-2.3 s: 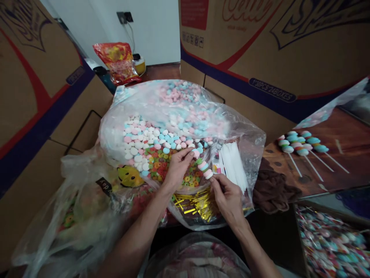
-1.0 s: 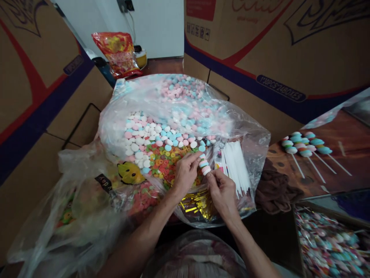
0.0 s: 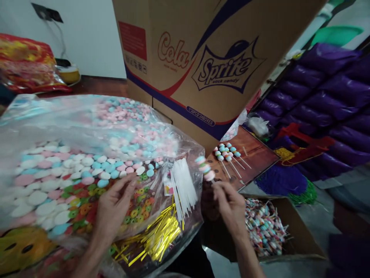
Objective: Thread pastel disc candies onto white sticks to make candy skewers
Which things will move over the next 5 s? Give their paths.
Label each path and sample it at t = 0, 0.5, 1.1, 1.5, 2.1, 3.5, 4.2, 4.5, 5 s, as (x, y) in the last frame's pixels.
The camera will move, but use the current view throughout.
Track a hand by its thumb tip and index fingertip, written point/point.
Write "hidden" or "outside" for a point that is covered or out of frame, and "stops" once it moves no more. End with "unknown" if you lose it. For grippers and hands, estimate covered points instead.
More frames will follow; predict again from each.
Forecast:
white stick with stacked candies: (208, 173) (228, 162) (226, 166) stops
white skewer stick: hidden hidden hidden (180, 194) (159, 193) (167, 188) (164, 190) stops
white and blue disc candy: hidden hidden hidden (151, 174) (149, 180) (166, 184) (163, 188) stops
left hand: (138, 181)/(136, 173) (132, 183)/(138, 176) (139, 173)/(143, 171) (149, 175)/(153, 174) (149, 183)/(151, 175) (153, 174)/(160, 170) (146, 183)/(150, 187) (150, 193)/(153, 196) (150, 192)/(155, 191)
right hand: (215, 185)/(211, 190) (231, 165)/(232, 165) (181, 191)/(182, 193) (184, 191)/(185, 193) (164, 200)/(160, 201) (168, 190)/(168, 199) (166, 195)/(164, 195) (166, 196)/(164, 196) (167, 199)/(165, 200)

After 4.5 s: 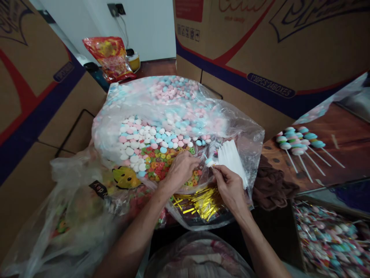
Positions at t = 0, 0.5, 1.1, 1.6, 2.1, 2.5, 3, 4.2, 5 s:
white skewer stick: (210, 164) (212, 166) (203, 167) (204, 167) (204, 170) (202, 169) (210, 159) (219, 163) (208, 167)
white and blue disc candy: (209, 162) (210, 163) (201, 164) (202, 164) (201, 167) (200, 166) (211, 160) (219, 164) (208, 165)
orange ring candy: hidden (198, 164) (191, 152) (193, 154) (194, 159) (197, 162) (209, 156) (218, 160) (206, 162)
blue disc candy: hidden hidden hidden hidden hidden hidden hidden (208, 146) (197, 150)
left hand: (197, 163)/(199, 166) (198, 162)/(201, 163) (196, 151)/(195, 153) (197, 152)/(194, 154) (196, 156)/(191, 155) (199, 160)/(195, 157) (200, 144)/(201, 144) (205, 149)/(212, 143) (199, 153)/(199, 147)
right hand: (213, 169)/(209, 169) (214, 171)/(211, 172) (207, 173)/(203, 173) (208, 172)/(205, 177) (208, 175)/(206, 180) (206, 174)/(202, 179) (212, 164)/(211, 173) (219, 167)/(218, 175) (212, 172)/(208, 172)

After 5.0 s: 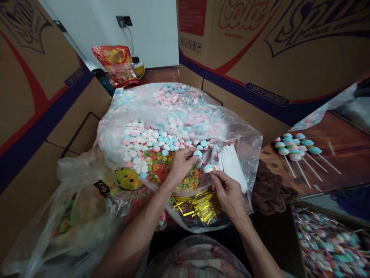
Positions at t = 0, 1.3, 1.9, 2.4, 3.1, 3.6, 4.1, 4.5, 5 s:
white skewer stick: (209, 170) (206, 172) (216, 170) (209, 170) (208, 172) (207, 173) (215, 168) (216, 168) (219, 167)
white and blue disc candy: (208, 168) (206, 171) (216, 170) (209, 170) (208, 172) (207, 173) (215, 169) (217, 168) (219, 168)
orange ring candy: (206, 165) hidden (214, 166) (206, 166) (205, 169) (205, 170) (213, 165) (214, 164) (217, 163)
blue disc candy: (198, 154) (203, 165) (211, 163) (203, 163) (201, 166) (202, 167) (211, 161) (212, 160) (215, 159)
green ring candy: hidden hidden hidden (193, 153) (195, 160) (198, 163) (208, 157) (209, 156) (213, 154)
left hand: (200, 156)/(200, 150) (200, 167)/(204, 161) (193, 156)/(196, 152) (195, 155)/(192, 153) (195, 162)/(198, 155) (199, 162)/(197, 154) (198, 151)/(205, 151) (199, 152)/(204, 151) (203, 151)/(206, 151)
right hand: (212, 175)/(208, 175) (208, 174)/(207, 183) (218, 172)/(218, 183) (212, 175)/(209, 180) (213, 177)/(209, 179) (211, 178)/(209, 183) (216, 171)/(214, 179) (218, 172)/(216, 179) (221, 172)/(219, 179)

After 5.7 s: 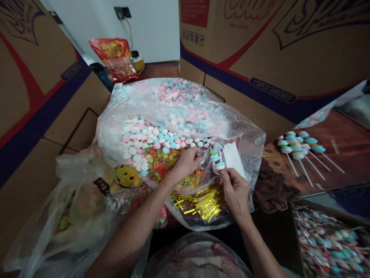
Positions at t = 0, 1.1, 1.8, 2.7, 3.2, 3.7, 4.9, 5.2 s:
white skewer stick: (220, 166) (207, 171) (206, 170) (238, 161) (281, 147) (286, 151) stops
white and blue disc candy: (220, 166) (209, 173) (208, 172) (240, 164) hidden hidden hidden hidden
orange ring candy: (218, 162) (206, 169) (205, 168) hidden hidden hidden hidden hidden
blue disc candy: (216, 158) (203, 165) (203, 165) (235, 155) hidden hidden hidden hidden
green ring candy: (213, 153) (199, 161) (201, 161) (232, 151) hidden hidden hidden hidden
blue disc candy: (201, 158) (195, 154) (199, 157) (230, 146) hidden hidden hidden hidden
left hand: (201, 158)/(203, 158) (195, 155)/(197, 148) (196, 159)/(202, 153) (198, 145)/(196, 138) (191, 148)/(193, 143) (190, 143)/(194, 144) (203, 145)/(205, 145) (199, 157)/(202, 158)
right hand: (221, 170)/(220, 177) (211, 178)/(209, 183) (209, 175)/(211, 186) (247, 171)/(239, 173) (287, 153)/(280, 154) (253, 164)/(249, 163) unknown

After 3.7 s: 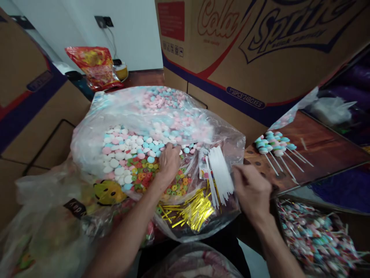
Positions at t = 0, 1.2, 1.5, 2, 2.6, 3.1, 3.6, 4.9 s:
white skewer stick: hidden hidden (200, 168) (198, 171) (199, 172) (198, 172) (192, 178) (194, 175)
white disc candy: hidden hidden hidden (177, 161) (187, 166) (190, 170) (183, 166) (193, 173)
left hand: (176, 151)/(180, 152) (189, 152)/(191, 152) (185, 165)/(189, 165) (181, 161)/(183, 158) (185, 166)/(191, 164) (187, 173)/(192, 169) (185, 168)/(186, 163) (188, 177)/(196, 168)

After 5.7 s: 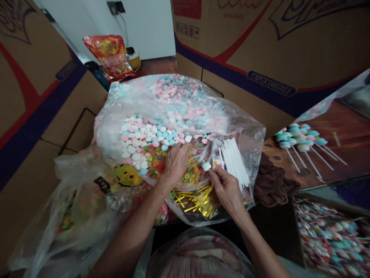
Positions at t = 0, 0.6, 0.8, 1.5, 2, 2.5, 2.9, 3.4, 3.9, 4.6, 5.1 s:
white skewer stick: (207, 168) (208, 168) (207, 169) (206, 169) (210, 164) (212, 158) (212, 160) stops
white disc candy: (206, 166) (207, 167) (205, 167) (204, 167) (209, 163) (213, 160) stops
green ring candy: hidden hidden (195, 153) (200, 161) (207, 159) (210, 156) stops
pale pink disc candy: hidden hidden hidden hidden hidden hidden hidden (207, 138) (205, 144) (208, 147) (203, 146)
left hand: (187, 153)/(192, 148) (194, 161)/(201, 158) (196, 154)/(196, 148) (202, 155)/(198, 155) (210, 154)/(203, 151) (204, 139)/(207, 142) (204, 136)/(207, 137) (206, 137)/(209, 138) (204, 140)/(205, 142) (206, 148)/(206, 147) (204, 145)/(205, 142)
right hand: (210, 171)/(209, 179) (212, 173)/(210, 178) (210, 173)/(207, 177) (209, 173)/(206, 178) (212, 166)/(211, 175) (214, 165)/(213, 174) stops

